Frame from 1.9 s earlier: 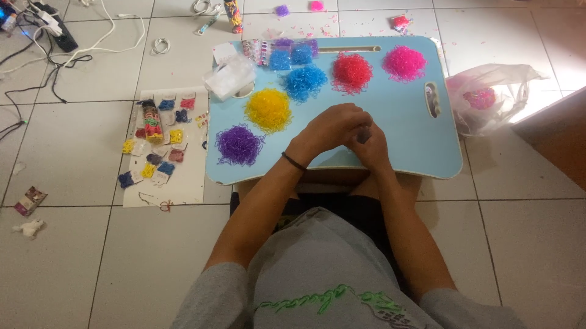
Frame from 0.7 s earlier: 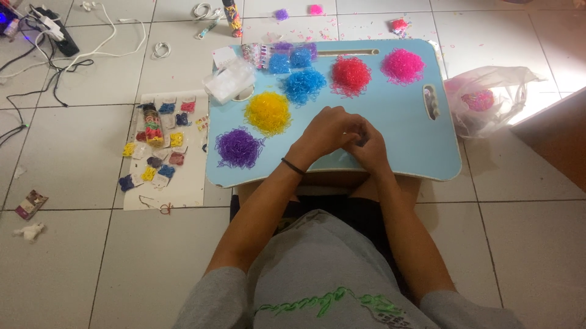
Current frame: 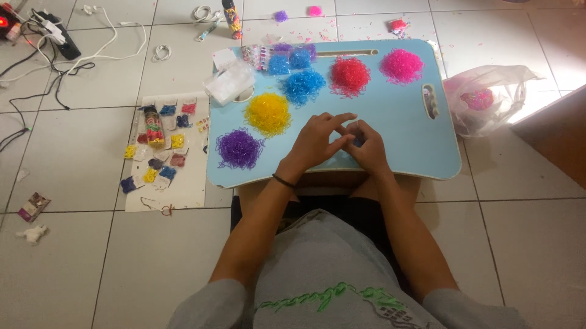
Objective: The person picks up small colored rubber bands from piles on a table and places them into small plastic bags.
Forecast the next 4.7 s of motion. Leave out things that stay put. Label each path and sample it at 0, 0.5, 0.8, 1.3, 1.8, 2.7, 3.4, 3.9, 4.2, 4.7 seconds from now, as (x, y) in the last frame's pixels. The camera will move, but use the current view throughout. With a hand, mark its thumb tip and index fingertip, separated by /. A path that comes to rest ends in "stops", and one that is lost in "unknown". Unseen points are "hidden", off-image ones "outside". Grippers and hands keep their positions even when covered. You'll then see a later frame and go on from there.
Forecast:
small clear plastic bag of blue rubber bands: (356, 139) (356, 140) (359, 139) (357, 137) (361, 127) (350, 102) (348, 99) stops
left hand: (349, 139)/(355, 119) (332, 137)/(327, 116) (331, 138)/(328, 127) (328, 132)/(330, 124) (327, 128)/(332, 123) (309, 82)/(304, 72) (306, 71)/(303, 69) (307, 72)/(308, 71) (309, 68)/(307, 68) (324, 66)/(324, 66)
right hand: (339, 136)/(347, 135) (339, 141)/(347, 140) (342, 141)/(350, 137) (340, 139)/(347, 136) (343, 129)/(347, 128) (333, 107)/(337, 100) (332, 103)/(335, 98) stops

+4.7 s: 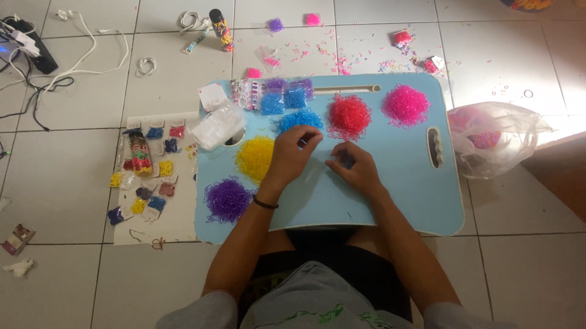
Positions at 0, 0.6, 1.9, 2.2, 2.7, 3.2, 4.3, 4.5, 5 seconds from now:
left hand: (320, 137)/(320, 134) (335, 153)/(339, 150) (295, 130)/(291, 130) (297, 127)/(293, 128) (304, 128)/(304, 124) (311, 135)/(313, 132) (340, 162)/(347, 156) (342, 163)/(348, 159) (336, 161)/(341, 158)

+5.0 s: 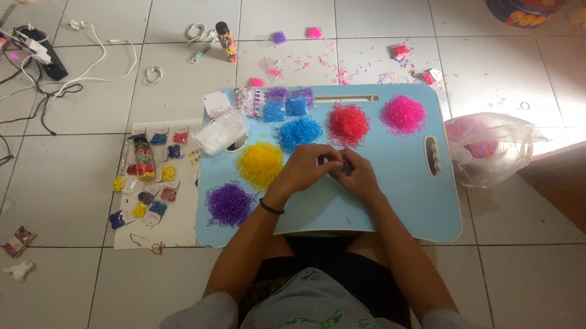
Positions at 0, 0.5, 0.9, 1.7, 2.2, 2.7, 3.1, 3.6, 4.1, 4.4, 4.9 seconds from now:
small clear plastic bag of blue rubber bands: (346, 167) (345, 165) (343, 165) (343, 165) (343, 166) (343, 164) (344, 163) (345, 165) (344, 161) (352, 161) (359, 181)
left hand: (337, 163)/(342, 160) (336, 158)/(342, 153) (303, 147)/(296, 135) (300, 143)/(295, 137) (300, 139)/(299, 135) (307, 137)/(305, 139) (325, 148)/(327, 145) (337, 158)/(338, 154) (321, 161)/(324, 154) (316, 174)/(318, 168) (312, 173)/(314, 165)
right hand: (328, 167)/(334, 163) (326, 164)/(332, 161) (328, 169)/(331, 162) (328, 169)/(331, 162) (328, 169)/(331, 162) (328, 168)/(331, 160) (328, 168)/(332, 161) (327, 164)/(333, 160) (329, 165)/(335, 157) (334, 161)/(340, 154) (341, 181)/(348, 175)

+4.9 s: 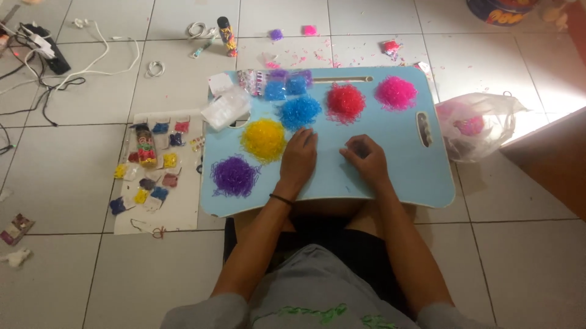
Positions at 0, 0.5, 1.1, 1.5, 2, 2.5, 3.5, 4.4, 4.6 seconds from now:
small clear plastic bag of blue rubber bands: (359, 148) (362, 150) (360, 147) (360, 146) (348, 133) stops
left hand: (314, 143)/(316, 135) (313, 143)/(316, 137) (315, 135)/(311, 128) (313, 133)/(312, 131) (314, 130)/(314, 133) (318, 135)/(320, 130) (338, 129)/(336, 127) (343, 127)/(345, 125) (346, 124)/(347, 120)
right hand: (342, 149)/(349, 144) (345, 151)/(351, 147) (343, 148)/(349, 144) (343, 146)/(348, 143) (334, 136)/(335, 131) (334, 136)/(335, 132) (333, 137)/(336, 135) stops

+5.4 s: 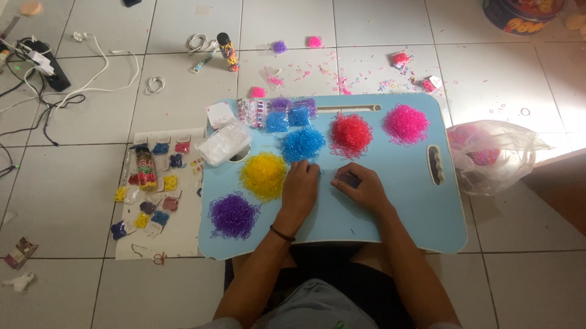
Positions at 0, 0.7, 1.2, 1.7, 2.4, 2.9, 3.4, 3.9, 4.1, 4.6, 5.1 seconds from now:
left hand: (317, 175)/(317, 170) (316, 171)/(314, 170) (330, 172)/(329, 168) (339, 176)/(339, 166) (344, 182)/(345, 178) (343, 178)/(343, 172) (341, 176)/(343, 171) (342, 172)/(342, 168) (346, 176)/(348, 173) (309, 161)/(300, 151) (309, 153)/(306, 150)

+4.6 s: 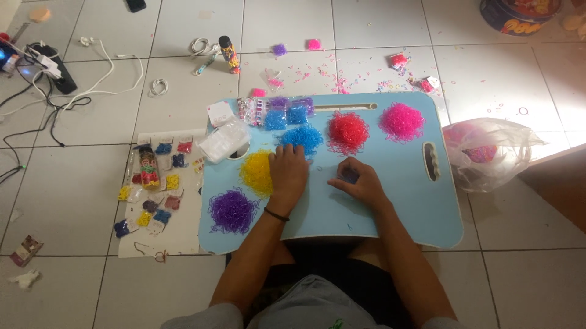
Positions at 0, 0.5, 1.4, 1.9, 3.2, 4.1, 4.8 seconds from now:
left hand: (309, 161)/(299, 151) (308, 152)/(306, 150) (342, 174)/(346, 168) (341, 175)/(342, 169) (308, 165)/(305, 160) (308, 155)/(306, 153) (336, 173)/(340, 168)

